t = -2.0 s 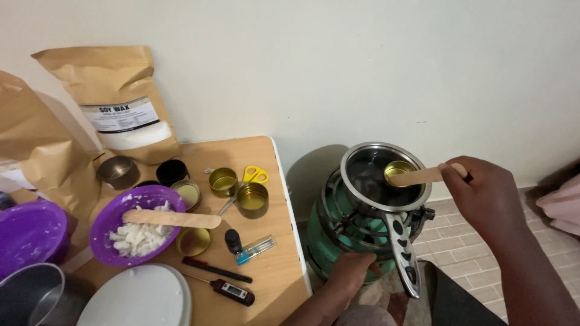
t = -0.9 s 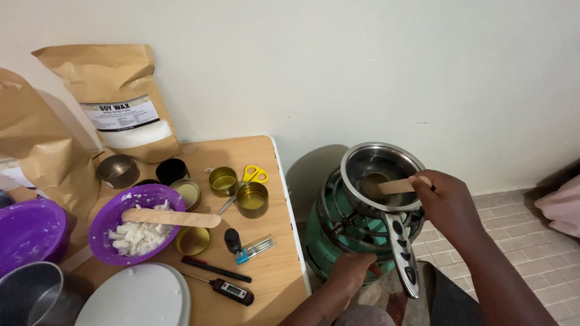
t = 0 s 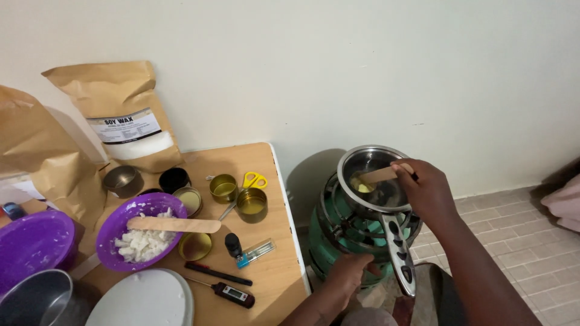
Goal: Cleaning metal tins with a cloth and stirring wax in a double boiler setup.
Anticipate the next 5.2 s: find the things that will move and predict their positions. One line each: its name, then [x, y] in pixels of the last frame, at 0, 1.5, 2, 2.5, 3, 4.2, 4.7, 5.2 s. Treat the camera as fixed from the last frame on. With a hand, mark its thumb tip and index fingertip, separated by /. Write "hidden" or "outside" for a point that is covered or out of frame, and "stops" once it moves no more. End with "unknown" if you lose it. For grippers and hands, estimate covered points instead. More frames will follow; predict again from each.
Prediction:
wooden stirring stick: [385, 173] [384, 174] [383, 167] [383, 171] [380, 170] [398, 170] [388, 173] [385, 175]
small gold metal tin: [362, 183] [365, 181] [365, 182] [366, 186] [377, 193] [375, 190] [371, 190] [363, 186]
left hand: [369, 252]/[377, 270] [390, 252]/[386, 268] stops
right hand: [397, 167]/[393, 167] [389, 154]/[393, 173] [384, 151]/[392, 171] [385, 154]/[384, 170] [381, 153]/[378, 168] [407, 154]/[403, 169] [393, 160]/[385, 169] [387, 161]/[388, 178]

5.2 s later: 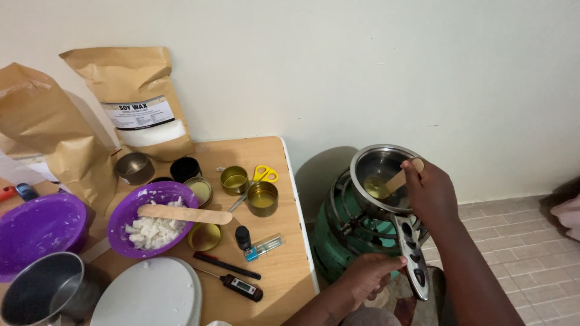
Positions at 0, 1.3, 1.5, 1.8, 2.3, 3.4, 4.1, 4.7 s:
wooden stirring stick: [402, 177] [437, 216] [442, 223] [484, 226] [332, 275] outside outside outside
small gold metal tin: [376, 187] [394, 191] stops
crumpled white cloth: [218, 325] [218, 325] [218, 325] [218, 325] [218, 325] outside outside [282, 323]
left hand: [403, 255]/[400, 271] [405, 256]/[401, 271] [403, 255]/[388, 267] [392, 242]/[385, 270] [388, 256]/[393, 274] outside outside outside/[241, 288]
right hand: [407, 162]/[405, 180] [452, 236]/[452, 225] [459, 247]/[457, 236] [501, 268]/[504, 255] outside/[341, 318] outside outside outside

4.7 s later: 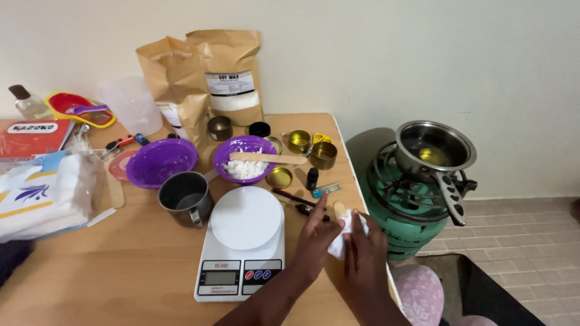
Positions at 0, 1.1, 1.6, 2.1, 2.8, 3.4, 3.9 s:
crumpled white cloth: [344, 235] [363, 247] [372, 237] [365, 251] [351, 226] [352, 222] [349, 228]
left hand: [341, 223]/[324, 195] [369, 269]/[365, 215] [357, 236]/[366, 232] [370, 268]/[353, 272] [342, 222]/[338, 217] [359, 236]/[357, 222] [353, 232]/[339, 236]
right hand: [348, 238]/[352, 214] [382, 232]/[363, 247] [397, 241]/[402, 222] [381, 239]/[364, 254] [358, 241]/[383, 218] [370, 245]/[375, 217] [354, 242]/[358, 218]

